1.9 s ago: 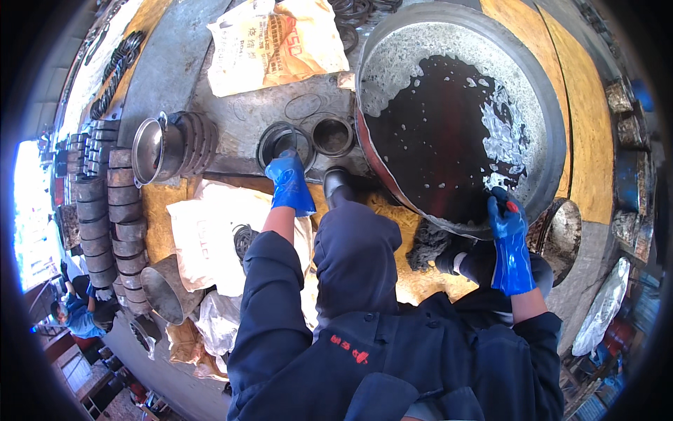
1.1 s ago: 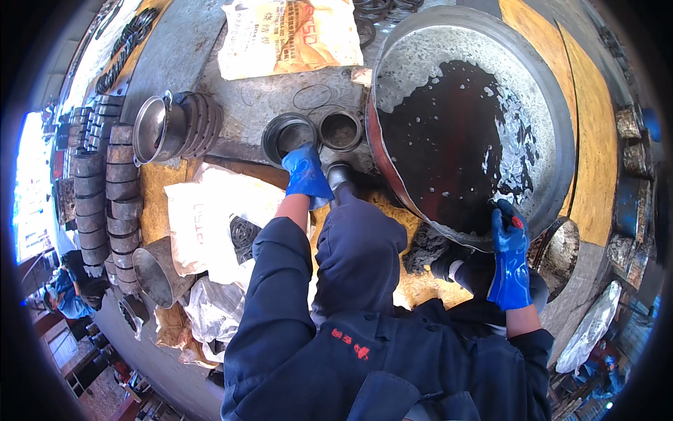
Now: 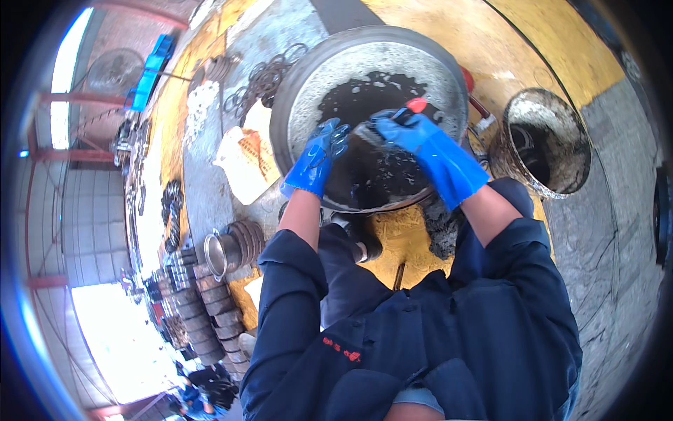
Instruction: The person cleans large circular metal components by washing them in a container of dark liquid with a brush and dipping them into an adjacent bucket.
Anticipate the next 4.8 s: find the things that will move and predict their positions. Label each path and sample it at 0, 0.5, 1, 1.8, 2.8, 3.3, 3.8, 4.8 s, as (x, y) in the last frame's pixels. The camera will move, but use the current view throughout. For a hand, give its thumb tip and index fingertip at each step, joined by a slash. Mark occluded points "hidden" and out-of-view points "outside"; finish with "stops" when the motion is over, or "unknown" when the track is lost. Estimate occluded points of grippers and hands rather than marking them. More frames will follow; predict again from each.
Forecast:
red-handled brush: (393, 117) (389, 116) (397, 110) (466, 86) stops
thin metal ring: (355, 135) (377, 119) (388, 126) hidden hidden hidden hidden hidden
large bunch of greasy metal rings: hidden hidden hidden (546, 160) (528, 171) (532, 167) (573, 140) (372, 110)
left hand: (348, 123)/(352, 117) (358, 124)/(369, 120) (343, 115)/(368, 113) (385, 183)/(384, 175) (382, 205)/(373, 195) (391, 191)/(385, 182) (402, 180)/(396, 169) (342, 135)/(357, 133)
right hand: (382, 126)/(376, 127) (385, 122)/(385, 121) (389, 114)/(388, 117) (545, 115)/(547, 113) (537, 179)/(532, 171) (530, 174)/(532, 175) (573, 134)/(574, 122) (415, 88)/(403, 95)

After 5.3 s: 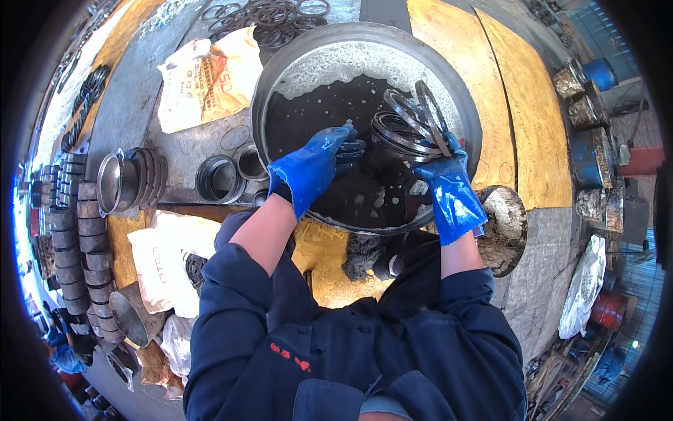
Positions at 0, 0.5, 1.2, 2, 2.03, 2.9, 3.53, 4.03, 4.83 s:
large bunch of greasy metal rings: (412, 126) (415, 126) (383, 122) (372, 124) (373, 125) (381, 124) (393, 133) (355, 99) (363, 71)
small bunch of dark metal rings: hidden hidden hidden hidden hidden (334, 109) (312, 122) (300, 124) (346, 127)
left hand: (343, 128)/(353, 135) (346, 136)/(355, 139) (341, 120)/(357, 130) (334, 103)/(351, 98) (342, 102)/(359, 98) (348, 121)/(346, 111) (320, 110)/(320, 107) (310, 117)/(310, 114) (343, 109)/(350, 107)
right hand: (448, 134)/(434, 128) (450, 137)/(436, 128) (425, 128)/(412, 121) (379, 149)/(371, 146) (380, 152)/(373, 149) (398, 135)/(392, 134) (412, 151)/(407, 141) (372, 114)/(365, 107) (385, 165)/(375, 156)

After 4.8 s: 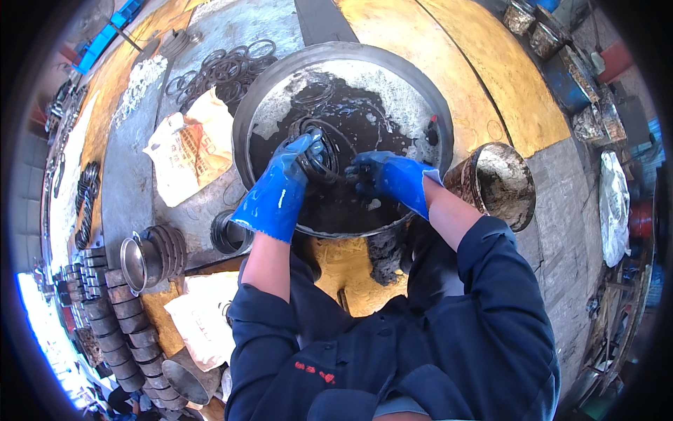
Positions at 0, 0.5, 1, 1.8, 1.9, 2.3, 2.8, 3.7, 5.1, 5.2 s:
small bunch of dark metal rings: (316, 149) (285, 143) (272, 132) stops
thin metal ring: (332, 147) (353, 124) (362, 118) (303, 196) (313, 194) (315, 209) (316, 209) (302, 182) (315, 166) (315, 165)
bunch of greasy metal rings: hidden hidden hidden (466, 183) (466, 183) (466, 183) (464, 179) (488, 133) (333, 168) (333, 168)
left hand: (307, 135)/(314, 130) (293, 142)/(294, 140) (280, 130)/(274, 129) (301, 201)/(298, 193) (307, 202)/(305, 194) (306, 218)/(302, 213) (306, 216)/(305, 211) (291, 159)/(303, 154) (296, 166)/(292, 168) (295, 166)/(291, 169)
right hand: (362, 169)/(351, 165) (388, 119)/(384, 120) (392, 110)/(389, 110) (476, 125)/(470, 124) (495, 161)/(495, 160) (465, 188)/(476, 184) (461, 192)/(463, 191) (505, 128)/(499, 128) (355, 154)/(342, 159) (357, 152)/(343, 156)

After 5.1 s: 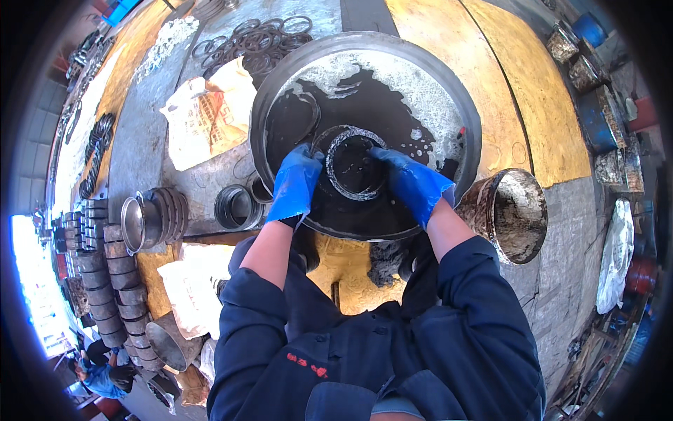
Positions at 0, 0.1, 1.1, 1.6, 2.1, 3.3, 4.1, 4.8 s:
thin metal ring: (339, 156) (339, 155) (325, 146) (314, 127) (348, 159) (328, 186) (342, 185) (336, 170)
bunch of greasy metal rings: (357, 164) (357, 165) (403, 131) (407, 103) stops
bunch of grimy thick metal rings: hidden hidden hidden hidden (492, 212) (458, 240) (487, 234) (539, 203)
grease-stained bucket: (509, 216) (509, 216) (509, 216) (509, 216) (513, 219) (521, 252) stops
left hand: (319, 152)/(315, 153) (319, 153)/(314, 154) (309, 141)/(311, 146) (319, 137)/(322, 139) (354, 171)/(353, 170) (321, 190)/(311, 183) (333, 185)/(327, 179) (331, 156)/(335, 156)
right hand: (382, 153)/(368, 154) (384, 150)/(370, 151) (418, 138)/(414, 130) (440, 99)/(441, 104) (551, 206)/(547, 210) (476, 247)/(484, 241) (501, 246)/(500, 243) (543, 209)/(545, 202)

